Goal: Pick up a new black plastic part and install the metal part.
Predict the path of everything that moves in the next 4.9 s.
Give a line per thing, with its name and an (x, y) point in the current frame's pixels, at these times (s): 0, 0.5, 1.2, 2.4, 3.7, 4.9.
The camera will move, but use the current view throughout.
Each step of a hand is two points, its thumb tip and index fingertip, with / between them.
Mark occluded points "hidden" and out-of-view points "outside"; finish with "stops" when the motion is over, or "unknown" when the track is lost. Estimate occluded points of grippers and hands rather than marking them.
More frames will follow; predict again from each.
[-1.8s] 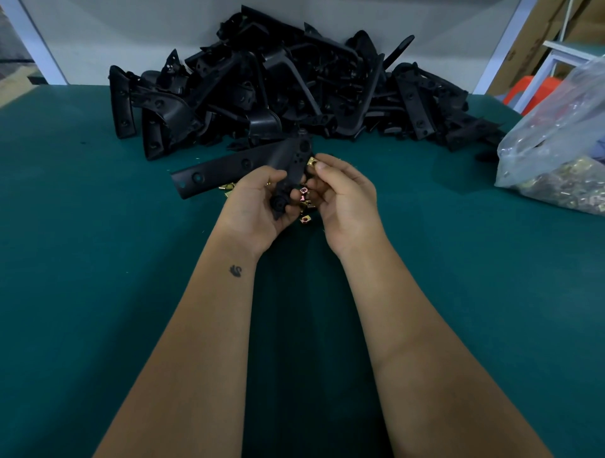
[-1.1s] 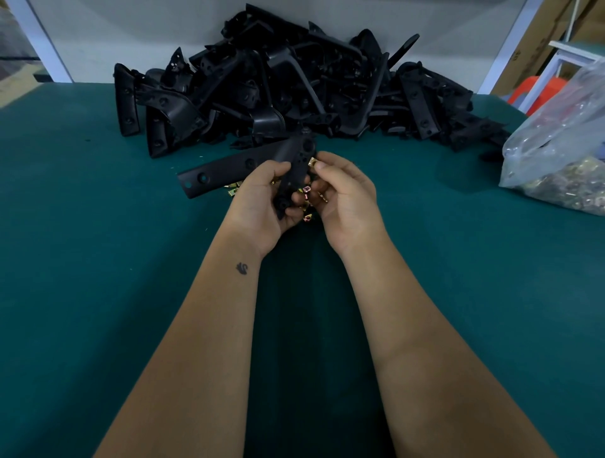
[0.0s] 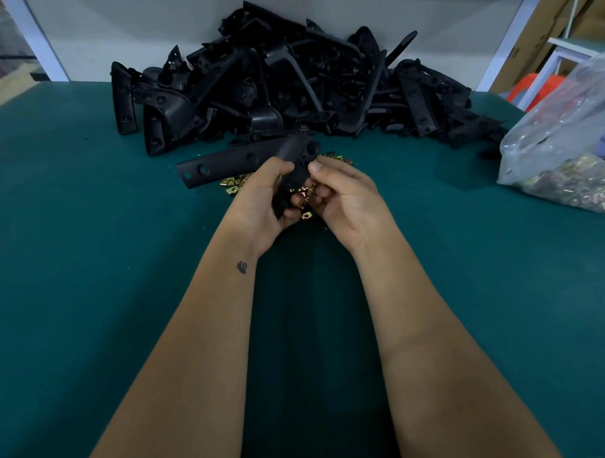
black angled plastic part: (268, 151) (267, 149) (266, 147) (256, 155) (255, 156) (235, 142)
small brass metal clip: hidden hidden hidden hidden (295, 148) (273, 132)
left hand: (294, 168)/(305, 172) (292, 150)/(309, 172) (293, 147)/(296, 168) (270, 145)/(289, 160) (275, 147)/(303, 160) (253, 151)/(275, 145)
right hand: (306, 171)/(307, 163) (304, 166)/(311, 169) (306, 167)/(312, 171) (317, 162)/(314, 158) (299, 159)/(295, 150) (300, 152)/(318, 132)

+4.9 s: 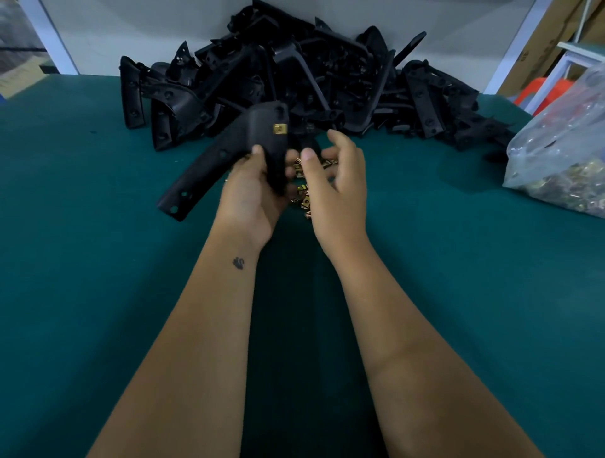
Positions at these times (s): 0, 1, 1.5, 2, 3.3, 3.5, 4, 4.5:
black angled plastic part: (241, 138) (181, 154) (225, 141) (227, 140) (301, 137) (279, 142) (243, 154) (239, 153)
small brass metal clip: (280, 129) (218, 139) (263, 136) (261, 133) hidden hidden (288, 133) (284, 126)
small brass metal clip: hidden hidden (293, 165) (299, 153) hidden hidden (286, 167) (285, 161)
left hand: (259, 148)/(281, 143) (211, 150)/(216, 155) (279, 168)/(260, 160) (292, 159)/(266, 153) (298, 151)/(298, 162) (296, 148)/(294, 148) (255, 145)/(278, 158) (250, 143)/(276, 147)
right hand: (307, 150)/(324, 130) (305, 185)/(296, 170) (300, 171)/(295, 158) (303, 160)/(305, 152) (336, 151)/(335, 146) (319, 154)/(319, 150) (286, 172)/(283, 173) (291, 163)/(281, 163)

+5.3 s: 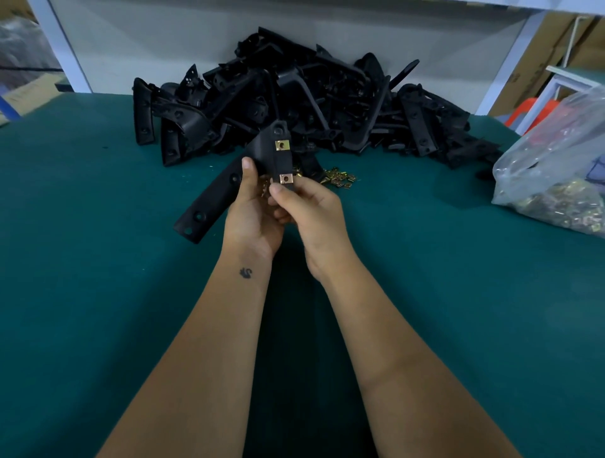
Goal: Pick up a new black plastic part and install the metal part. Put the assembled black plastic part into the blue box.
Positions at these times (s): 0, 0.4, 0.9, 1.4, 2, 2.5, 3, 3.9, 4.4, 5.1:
black angled plastic part: (242, 168) (324, 144) outside outside outside hidden hidden hidden hidden hidden
black angled plastic part: hidden hidden hidden hidden hidden hidden (311, 164) (300, 144) (286, 153) (320, 164)
small brass metal clip: (283, 145) (374, 129) outside outside hidden hidden hidden hidden hidden hidden
small brass metal clip: (286, 178) (367, 164) outside outside hidden hidden hidden hidden hidden hidden
left hand: (249, 158)/(285, 170) (297, 166)/(301, 170) outside outside outside outside (276, 195)/(293, 188) (264, 155)/(281, 151) (298, 169)/(300, 151) (302, 185)/(277, 136)
right hand: (273, 190)/(270, 183) (352, 179)/(375, 161) outside outside outside outside (350, 176)/(340, 171) (338, 182)/(333, 169) (360, 173)/(356, 169) (347, 177)/(350, 178)

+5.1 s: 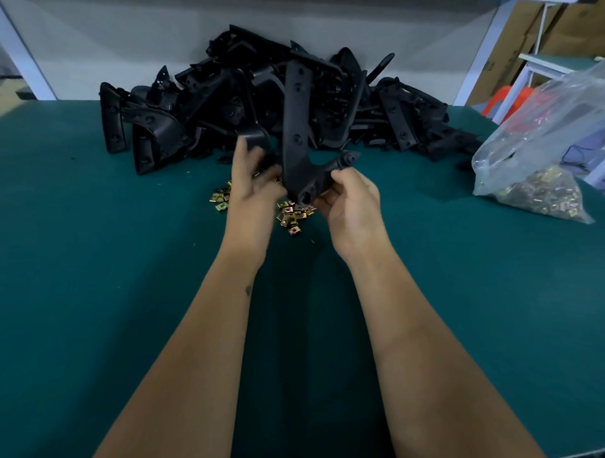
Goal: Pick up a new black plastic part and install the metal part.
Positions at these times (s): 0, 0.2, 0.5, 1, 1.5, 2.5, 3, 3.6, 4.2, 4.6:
black angled plastic part: (298, 165) (257, 173) (212, 174) (230, 179) (248, 181) (258, 185) (261, 185) (264, 185) (196, 189) (218, 187)
small copper-toned metal clip: hidden hidden hidden (298, 220) (301, 178) (305, 175) hidden hidden (217, 157) (252, 163)
left hand: (281, 188)/(252, 138) (267, 179)/(274, 171) (228, 177)/(229, 167) (245, 183)/(247, 174) (272, 174)/(273, 168) (283, 182)/(282, 176) (288, 185)/(284, 173) (294, 191)/(291, 181) (219, 173)/(219, 174) (245, 177)/(237, 179)
right hand: (326, 177)/(329, 179) (299, 184)/(297, 187) (285, 230)/(300, 232) (297, 225)/(289, 208) (303, 184)/(302, 177) (307, 180)/(303, 177) (300, 183)/(300, 182) (297, 184)/(316, 198) (336, 199)/(326, 179) (298, 199)/(296, 192)

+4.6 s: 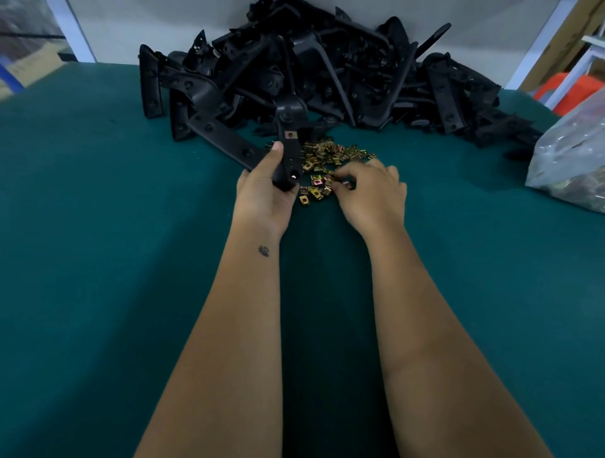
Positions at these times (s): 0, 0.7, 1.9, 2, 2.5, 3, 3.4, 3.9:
black angled plastic part: (255, 159) (237, 162) (269, 155) (269, 155) (271, 153) (265, 154) (266, 151) (270, 143)
small copper-toned metal clip: (291, 135) (266, 129) (304, 134) (305, 134) (309, 131) (301, 130) (303, 132) (310, 125)
left hand: (284, 149)/(273, 152) (265, 144)/(267, 147) (294, 147)/(301, 145) (294, 147)/(302, 144) (298, 148)/(306, 143) (294, 148)/(299, 140) (295, 149)/(289, 142) (303, 149)/(289, 127)
right hand: (335, 177)/(333, 170) (319, 189)/(310, 182) (324, 155)/(321, 153) (324, 155)/(322, 156) (318, 157)/(318, 161) (318, 157)/(315, 160) (307, 165)/(307, 167) (310, 159)/(314, 167)

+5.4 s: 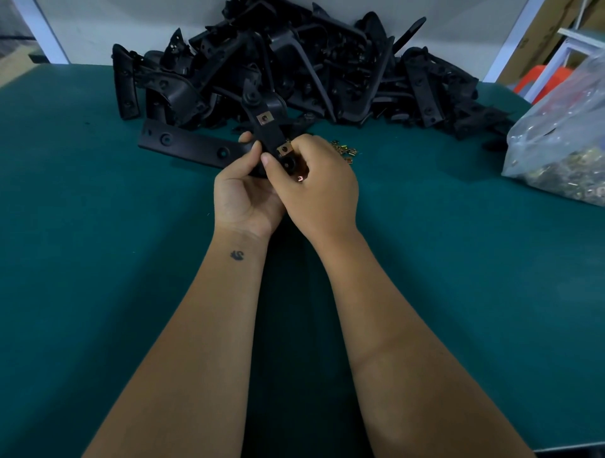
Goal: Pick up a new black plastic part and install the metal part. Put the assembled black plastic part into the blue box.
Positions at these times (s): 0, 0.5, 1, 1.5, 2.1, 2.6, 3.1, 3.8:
black angled plastic part: (232, 154) (232, 153) (229, 154) (229, 156) (222, 164) (234, 154) (257, 150) outside
small copper-toned metal clip: (266, 118) (265, 116) (264, 127) (267, 145) (245, 125) (267, 115) (299, 108) outside
small brass metal clip: (285, 148) (282, 150) (279, 163) (284, 176) (271, 153) (288, 147) (318, 135) outside
left hand: (269, 146)/(260, 132) (268, 144)/(263, 129) (264, 150)/(264, 137) (266, 159)/(273, 153) (250, 149)/(247, 138) (264, 145)/(267, 131) (284, 141)/(277, 145) outside
right hand: (267, 154)/(288, 167) (268, 154)/(288, 163) (258, 156)/(278, 151) (257, 155)/(274, 149) (252, 155)/(281, 158) (271, 147)/(291, 151) (292, 159)/(294, 153) outside

